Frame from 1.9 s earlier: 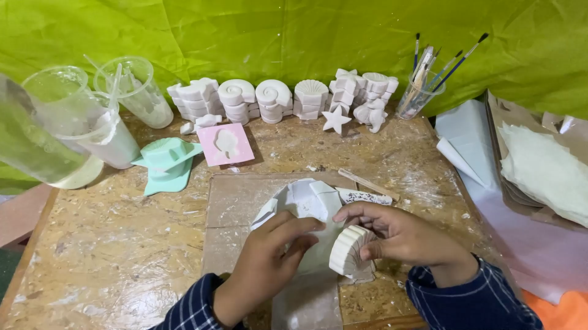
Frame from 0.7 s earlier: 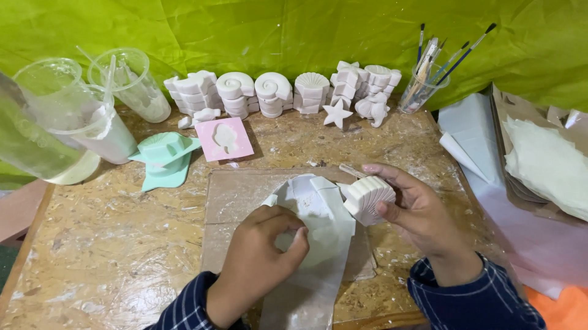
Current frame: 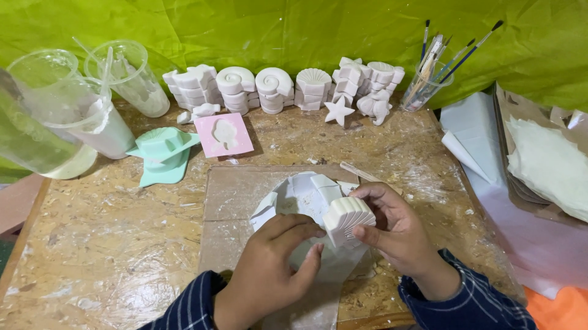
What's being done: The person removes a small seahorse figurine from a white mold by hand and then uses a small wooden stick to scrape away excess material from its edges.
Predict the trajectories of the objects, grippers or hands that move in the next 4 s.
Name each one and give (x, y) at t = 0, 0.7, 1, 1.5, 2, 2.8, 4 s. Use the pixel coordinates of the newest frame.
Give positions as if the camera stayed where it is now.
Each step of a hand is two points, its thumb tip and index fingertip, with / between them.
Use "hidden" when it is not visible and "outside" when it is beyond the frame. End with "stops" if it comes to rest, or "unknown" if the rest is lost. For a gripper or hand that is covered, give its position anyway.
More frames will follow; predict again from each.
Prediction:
white plaster scallop shell: (350, 222) (353, 212) (356, 211) (353, 220) (348, 223) (329, 229) (329, 224)
left hand: (320, 246)/(322, 232) (320, 247)/(328, 244) (319, 244)/(328, 238) (314, 241)/(326, 234) (317, 238)/(318, 213) (327, 245)/(324, 203) (299, 213)/(302, 228)
right hand: (355, 229)/(355, 198) (358, 219)/(358, 188) (362, 218)/(362, 189) (357, 228)/(353, 197) (350, 236)/(351, 208) (335, 231)/(328, 209) (340, 226)/(330, 202)

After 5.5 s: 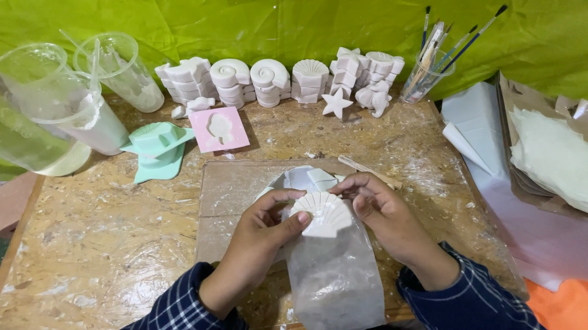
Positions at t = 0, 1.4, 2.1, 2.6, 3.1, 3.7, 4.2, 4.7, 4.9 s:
white plaster scallop shell: (322, 215) (325, 223) (316, 214) (324, 230) (325, 221) (330, 225) (323, 230) (328, 237) (329, 238)
translucent plastic bag: (333, 266) (310, 271) (312, 263) (319, 269) (328, 254) (317, 254) (323, 253) (318, 264) (318, 264)
left hand: (306, 215)/(307, 198) (303, 217)/(306, 191) (302, 215)/(306, 198) (311, 224)/(320, 205) (287, 199)/(303, 206) (311, 226)/(310, 196) (316, 238)/(321, 199) (328, 252)/(318, 202) (330, 248)/(322, 203)
right hand: (354, 198)/(337, 190) (335, 219)/(320, 199) (355, 197)/(338, 190) (347, 203)/(348, 212) (335, 221)/(326, 198) (337, 216)/(329, 202) (350, 200)/(348, 203) (339, 214)/(331, 206) (337, 214)/(339, 219)

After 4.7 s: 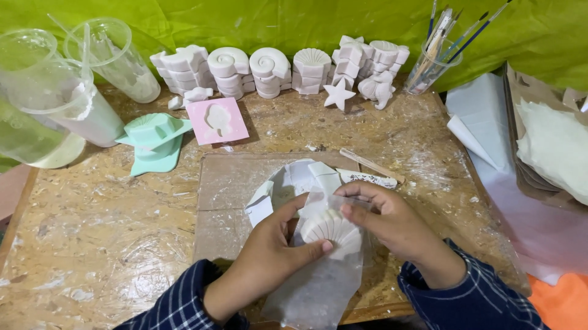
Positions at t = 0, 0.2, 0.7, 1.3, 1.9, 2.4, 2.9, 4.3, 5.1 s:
white plaster scallop shell: (331, 234) (332, 235) (338, 234) (330, 229) (309, 198) (317, 217) (315, 214) (318, 209) (319, 206)
translucent plastic bag: (320, 261) (320, 261) (332, 246) (330, 240) (310, 203) (317, 230) (318, 223) (311, 204) (317, 189)
left hand: (331, 250)/(321, 198) (333, 246)/(325, 198) (328, 250)/(339, 220) (324, 244)/(336, 221) (304, 213)/(314, 185) (283, 193)/(311, 195) (315, 223)/(321, 200) (275, 196)/(298, 177) (315, 229)/(318, 200)
right hand: (342, 211)/(334, 201) (340, 210)/(341, 215) (342, 196)/(341, 203) (340, 158)/(342, 164) (326, 192)/(325, 145) (327, 210)/(319, 192) (329, 198)/(322, 182) (327, 199)/(322, 171) (334, 185)/(335, 190)

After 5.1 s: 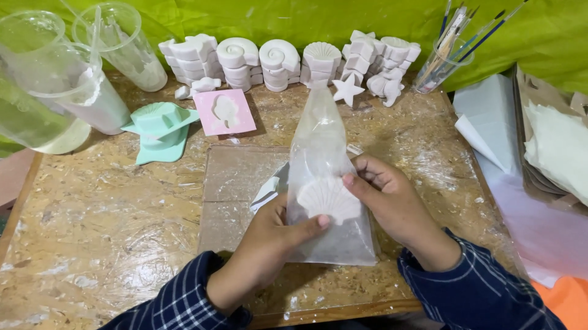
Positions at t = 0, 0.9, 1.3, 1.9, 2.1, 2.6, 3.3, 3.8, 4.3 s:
white plaster scallop shell: (329, 200) (329, 213) (322, 235) (329, 209) (333, 219) (324, 204) (295, 192) (257, 172) (298, 212)
translucent plastic bag: (327, 183) (330, 194) (324, 211) (332, 187) (334, 192) (322, 179) (285, 153) (235, 138) (297, 172)
white folded paper dish: (301, 197) (301, 197) (301, 197) (301, 197) (301, 197) (301, 197) (301, 197) (313, 187) (307, 140)
left hand: (326, 222)/(327, 195) (296, 189)/(319, 189) (291, 184)/(319, 187) (324, 215)/(329, 183) (321, 213)/(330, 195) (308, 199)/(317, 178) (250, 165)/(259, 189) (204, 161)/(225, 156) (263, 192)/(283, 191)
right hand: (344, 179)/(345, 185) (334, 196)/(328, 179) (326, 216)/(321, 203) (353, 172)/(343, 176) (352, 171)/(343, 173) (334, 188)/(327, 165) (347, 167)/(346, 138) (348, 164)/(348, 137) (337, 194)/(319, 160)

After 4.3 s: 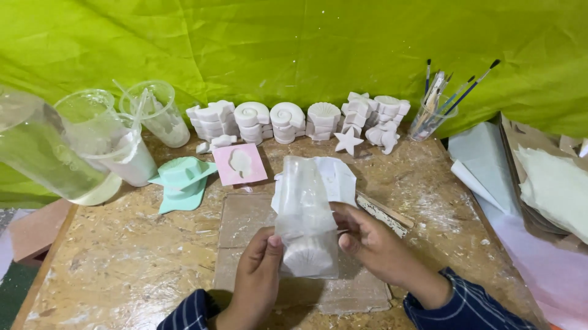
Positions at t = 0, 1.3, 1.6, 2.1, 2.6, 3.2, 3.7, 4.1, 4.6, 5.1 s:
white plaster scallop shell: (308, 256) (316, 266) (318, 263) (315, 272) (315, 272) (302, 253) (315, 245) stops
translucent plastic bag: (306, 218) (323, 246) (332, 238) (328, 251) (322, 243) (309, 225) (316, 216) (320, 217) (326, 225) (323, 222)
left hand: (276, 238)/(293, 236) (298, 253)/(303, 247) (297, 252)/(302, 244) (295, 253)/(303, 242) (285, 228)/(291, 226) (272, 208)/(273, 203) (311, 245)/(304, 234) (308, 247)/(304, 233) (308, 246)/(304, 232) (299, 239)/(295, 228)
right hand: (342, 238)/(326, 207) (361, 246)/(345, 222) (382, 237)/(376, 245) (373, 253)/(352, 256) (378, 231)/(365, 221) (319, 241)/(320, 239) (331, 237)/(332, 238) (319, 246)/(328, 242) (323, 255)/(325, 228) (336, 235)/(340, 229)

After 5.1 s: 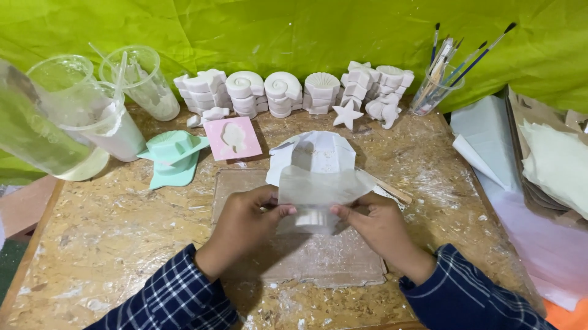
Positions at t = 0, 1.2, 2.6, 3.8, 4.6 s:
translucent plastic bag: (320, 198) (320, 194) (321, 185) (313, 205) (312, 205)
left hand: (294, 216)/(290, 204) (306, 216)/(301, 200) (282, 200)/(289, 197) (279, 195)/(293, 202) (278, 194)/(288, 204)
right hand: (333, 212)/(337, 205) (372, 192)/(364, 182) (351, 210)/(347, 182) (342, 213)/(334, 187) (325, 222)/(318, 203)

